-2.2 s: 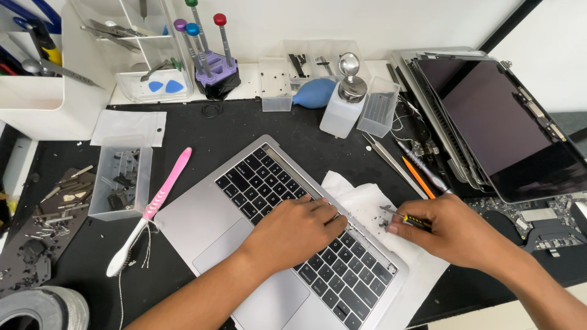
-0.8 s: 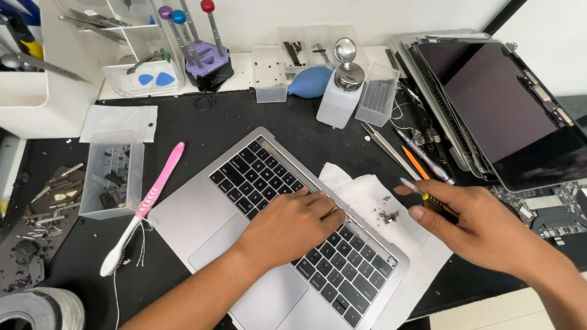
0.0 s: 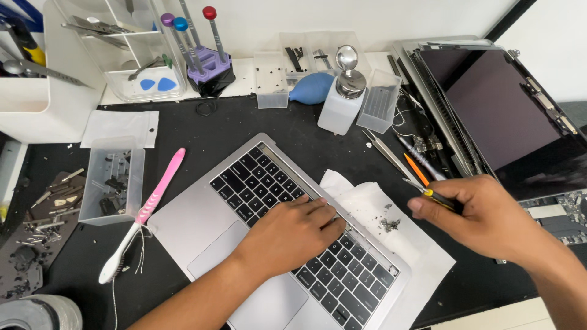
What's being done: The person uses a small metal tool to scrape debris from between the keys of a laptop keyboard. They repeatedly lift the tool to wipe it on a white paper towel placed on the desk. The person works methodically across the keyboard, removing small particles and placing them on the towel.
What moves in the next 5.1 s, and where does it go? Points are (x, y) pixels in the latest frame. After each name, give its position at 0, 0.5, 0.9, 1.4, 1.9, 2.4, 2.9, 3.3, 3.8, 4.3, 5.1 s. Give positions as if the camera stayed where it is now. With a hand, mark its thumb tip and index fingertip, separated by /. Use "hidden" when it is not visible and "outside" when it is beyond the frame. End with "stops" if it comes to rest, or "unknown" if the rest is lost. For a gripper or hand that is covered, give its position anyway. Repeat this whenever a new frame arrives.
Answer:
black and yellow handled scraper blade: (435, 196) (435, 171) (385, 76) (383, 77) (399, 84) (392, 86) (397, 96) (405, 215) (381, 230) (382, 229) (394, 180)
right hand: (412, 206)/(417, 209) (391, 190)/(415, 203) (344, 93)/(361, 77) (342, 94)/(356, 80) (371, 85)/(381, 62) (377, 85)/(386, 87) (389, 93)/(397, 104) (410, 224)/(392, 206) (392, 237)/(376, 225) (396, 240)/(377, 227) (380, 202)/(400, 206)

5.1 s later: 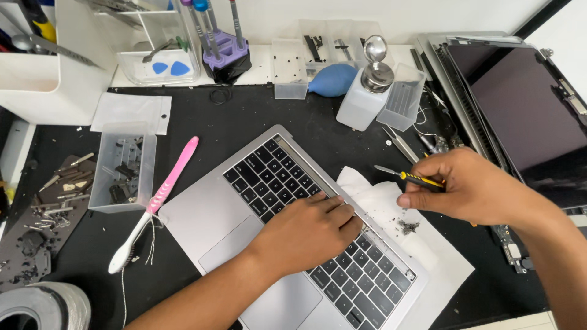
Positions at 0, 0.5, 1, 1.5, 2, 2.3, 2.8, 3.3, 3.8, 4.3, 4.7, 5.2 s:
black and yellow handled scraper blade: (418, 181) (433, 111) (421, 90) (408, 230) (399, 236) (398, 233) (417, 198) (420, 89) (439, 165) (406, 244) (406, 243) (411, 244)
right hand: (402, 203)/(423, 208) (426, 126)/(414, 102) (421, 92)/(417, 84) (423, 239)/(403, 221) (410, 248)/(394, 231) (408, 243)/(397, 232) (418, 210)/(403, 193) (423, 92)/(411, 81) (448, 163)/(432, 153) (420, 256)/(404, 243) (423, 257)/(404, 240) (425, 253)/(409, 236)

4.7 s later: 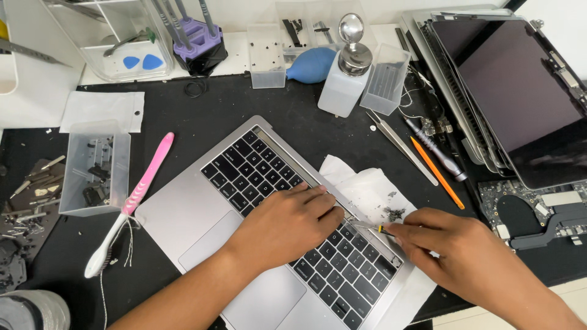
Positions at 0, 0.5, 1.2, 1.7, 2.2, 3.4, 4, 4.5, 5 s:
black and yellow handled scraper blade: (391, 232) (395, 232) (397, 69) (403, 145) (381, 217) (390, 227) (417, 138) (402, 74) (402, 204)
right hand: (408, 245)/(389, 229) (410, 241)/(394, 225) (402, 74)/(390, 63) (407, 144)/(396, 132) (389, 225)/(374, 218) (407, 233)/(385, 230) (414, 159)/(403, 145) (405, 77)/(391, 69) (412, 214)/(397, 197)

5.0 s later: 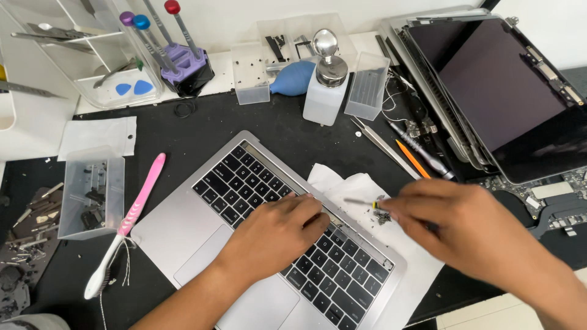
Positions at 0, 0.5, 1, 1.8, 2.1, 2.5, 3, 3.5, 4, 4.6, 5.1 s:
black and yellow handled scraper blade: (387, 207) (376, 229) (377, 230) (380, 253) (377, 249) (381, 253) (382, 251) (376, 246) (374, 244) (377, 244) (373, 239)
right hand: (397, 216)/(382, 201) (389, 236)/(372, 230) (392, 239)/(374, 231) (404, 278)/(381, 250) (389, 273)/(374, 245) (393, 276)/(375, 247) (392, 273)/(375, 246) (389, 266)/(373, 241) (389, 265)/(374, 239) (394, 260)/(370, 239) (386, 255)/(367, 240)

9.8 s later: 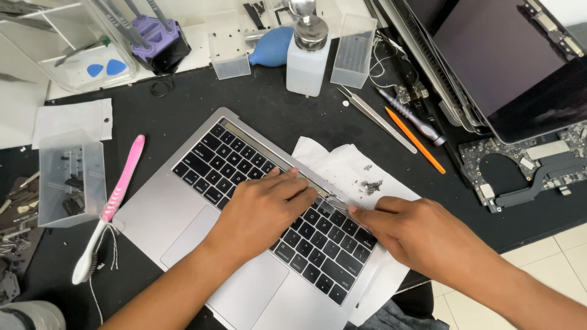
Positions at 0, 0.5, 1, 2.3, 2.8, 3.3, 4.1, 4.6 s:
right hand: (374, 225)/(347, 208) (369, 226)/(345, 209) (373, 230)/(347, 208) (357, 225)/(362, 226) (355, 229)/(352, 226) (354, 229)/(348, 223) (354, 221)/(343, 214) (354, 219)/(344, 216)

